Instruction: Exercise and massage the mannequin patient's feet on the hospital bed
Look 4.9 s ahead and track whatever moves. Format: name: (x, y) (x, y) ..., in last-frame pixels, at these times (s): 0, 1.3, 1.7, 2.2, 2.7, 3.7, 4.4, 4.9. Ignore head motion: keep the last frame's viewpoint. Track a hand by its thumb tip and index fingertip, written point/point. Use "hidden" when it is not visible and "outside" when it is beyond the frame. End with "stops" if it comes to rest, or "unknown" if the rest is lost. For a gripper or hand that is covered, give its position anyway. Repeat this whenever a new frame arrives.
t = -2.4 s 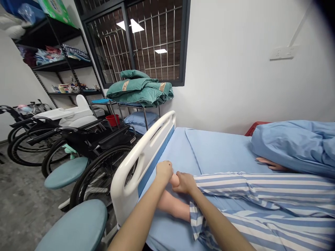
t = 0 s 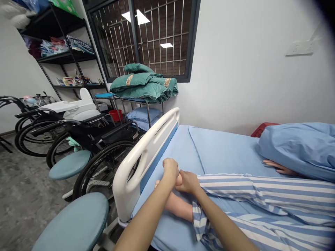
left hand: (173, 171)/(173, 171) (174, 179)/(173, 175) (176, 171)/(175, 170) (172, 167)/(171, 168) (171, 171)/(171, 172) (174, 170)/(173, 169) (176, 177)/(174, 174) (176, 170)/(175, 170)

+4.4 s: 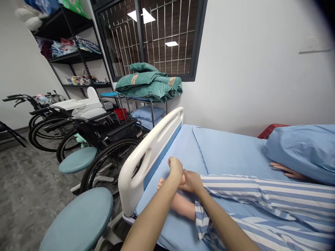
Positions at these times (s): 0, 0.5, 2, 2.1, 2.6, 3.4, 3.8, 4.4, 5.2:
left hand: (179, 176)/(177, 173) (179, 169)/(178, 169) (179, 167)/(177, 164) (177, 170)/(176, 166) (178, 167)/(175, 164) stops

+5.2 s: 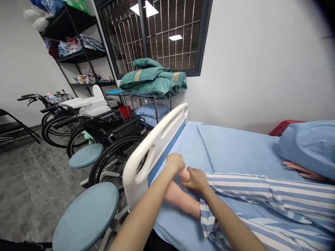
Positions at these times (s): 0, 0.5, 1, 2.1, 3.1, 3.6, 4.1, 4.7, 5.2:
left hand: (183, 163)/(180, 160) (183, 163)/(180, 160) (180, 162)/(181, 164) (182, 162)/(180, 160) (180, 166)/(180, 167) (183, 163)/(181, 162) (181, 166)/(177, 155) (181, 161)/(180, 160) (181, 162)/(180, 162)

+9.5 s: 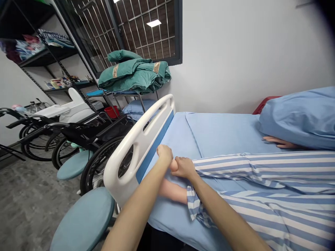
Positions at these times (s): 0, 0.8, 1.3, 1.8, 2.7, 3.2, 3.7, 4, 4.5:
mannequin foot: (167, 188) (167, 188) (167, 188) (167, 188) (167, 188) (159, 187) (161, 188) stops
left hand: (168, 157)/(167, 156) (165, 155)/(163, 156) (170, 152)/(168, 153) (164, 155)/(165, 157) (169, 154)/(165, 153) (156, 174)/(149, 171) (160, 170)/(155, 172) (163, 171)/(156, 170) (155, 178)/(151, 173)
right hand: (172, 172)/(178, 164) (172, 173)/(177, 163) (172, 172)/(178, 163) (172, 173)/(178, 163) (172, 173)/(177, 162) (172, 174)/(177, 163) (173, 191)/(171, 175) (176, 204)/(174, 187) (175, 206)/(175, 188)

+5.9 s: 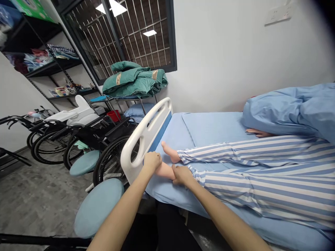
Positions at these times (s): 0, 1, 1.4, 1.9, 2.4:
left hand: (160, 157)/(157, 158) (159, 164)/(153, 157) (162, 189)/(163, 193) (150, 165)/(150, 173) (163, 150)/(166, 155)
right hand: (175, 182)/(174, 170) (175, 182)/(174, 169) (175, 181)/(175, 170) (174, 179)/(174, 170) (165, 154)/(164, 144)

